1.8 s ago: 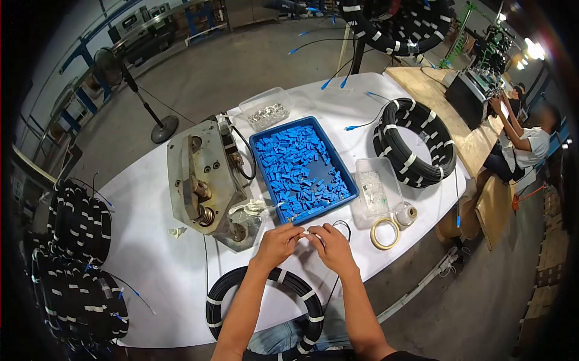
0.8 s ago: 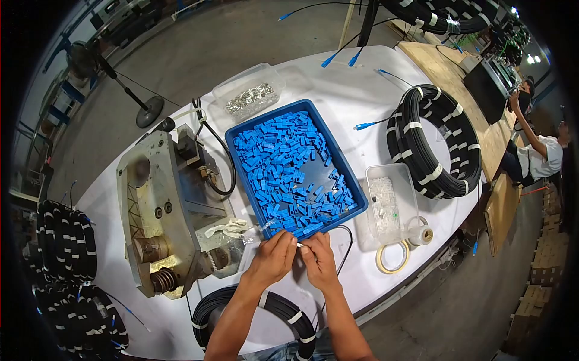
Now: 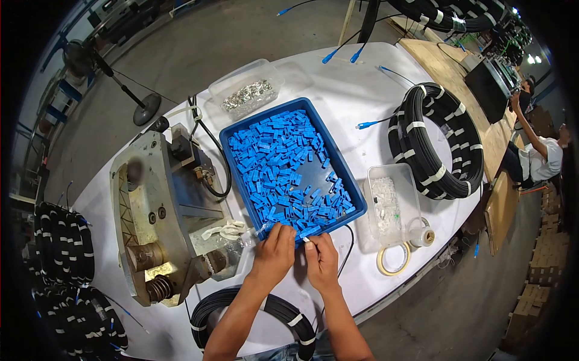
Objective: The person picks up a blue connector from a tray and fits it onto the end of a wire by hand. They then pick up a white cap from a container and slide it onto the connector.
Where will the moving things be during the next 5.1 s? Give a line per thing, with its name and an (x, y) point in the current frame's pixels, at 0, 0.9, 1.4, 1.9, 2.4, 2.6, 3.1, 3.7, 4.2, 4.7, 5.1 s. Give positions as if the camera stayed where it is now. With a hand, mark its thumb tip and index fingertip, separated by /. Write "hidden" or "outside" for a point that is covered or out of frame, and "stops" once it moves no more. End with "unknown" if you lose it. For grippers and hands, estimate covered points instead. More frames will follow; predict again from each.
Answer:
left hand: (293, 234)/(291, 235) (294, 236)/(298, 223) (300, 230)/(298, 221) (299, 232)/(297, 225) (293, 236)/(295, 226) (291, 235)/(295, 225) (296, 240)/(298, 229) (297, 242)/(297, 223) (295, 243)/(295, 226) stops

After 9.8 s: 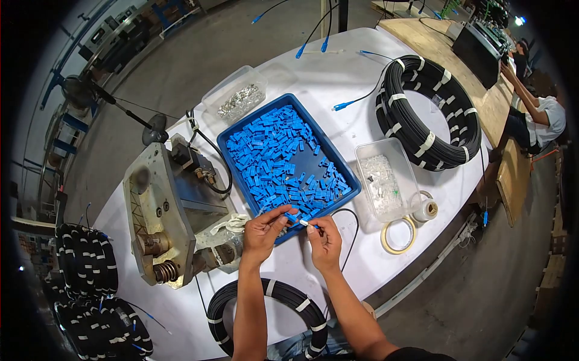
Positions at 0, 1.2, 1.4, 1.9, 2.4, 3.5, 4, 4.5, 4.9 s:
blue plastic connector: (292, 217) (311, 227) (311, 227) (310, 226) (308, 221) (306, 221) stops
left hand: (285, 219)/(288, 207) (305, 233)/(305, 220) (307, 232)/(305, 217) (309, 235)/(304, 226) (304, 232)/(297, 224) (303, 231)/(298, 222) (298, 226)/(296, 219) stops

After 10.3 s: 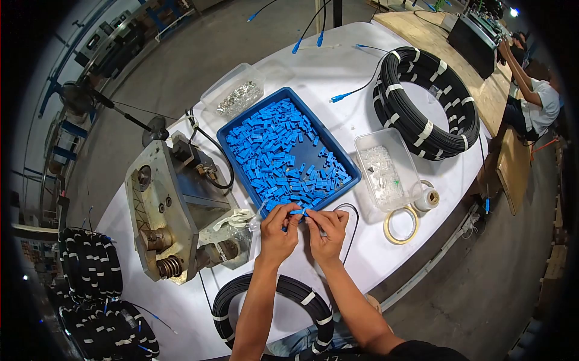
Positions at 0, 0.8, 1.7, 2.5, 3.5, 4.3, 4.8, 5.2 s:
black wire with white-tipped end: (356, 210) (356, 209) (355, 208) (356, 210) (355, 212) (356, 213) (347, 273) (364, 237)
blue plastic connector: (298, 212) (300, 216) (299, 213) (302, 216) (301, 217) (303, 215) (332, 215) (374, 193)
left hand: (298, 213)/(297, 209) (299, 218)/(298, 211) (295, 218)/(296, 206) (296, 221)/(297, 214) (296, 222)/(298, 215) (303, 221)/(304, 213) (332, 218)/(336, 209) (373, 198)/(377, 189)
right hand: (308, 218)/(309, 212) (308, 219)/(309, 212) (310, 218)/(311, 212) (308, 221)/(309, 216) (308, 222)/(309, 216) (311, 221)/(311, 216) (341, 224)/(340, 214) (393, 209)/(389, 199)

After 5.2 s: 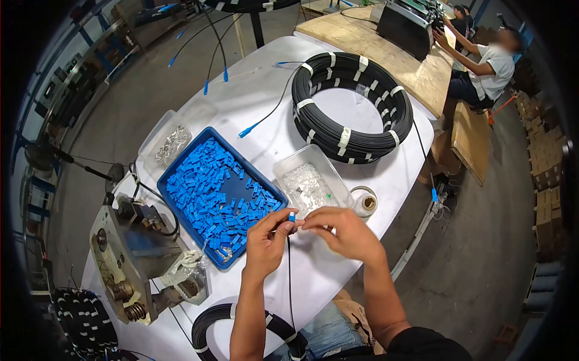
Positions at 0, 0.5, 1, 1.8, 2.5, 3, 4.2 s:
small white cap: hidden hidden (303, 201) (298, 207) (301, 212) (299, 210) (287, 209)
right hand: (313, 230)/(308, 221) (315, 206)/(309, 204) (307, 203)/(308, 201) (306, 206)/(304, 189) (307, 211)/(302, 185) (304, 212)/(302, 192) (292, 214)/(292, 206)

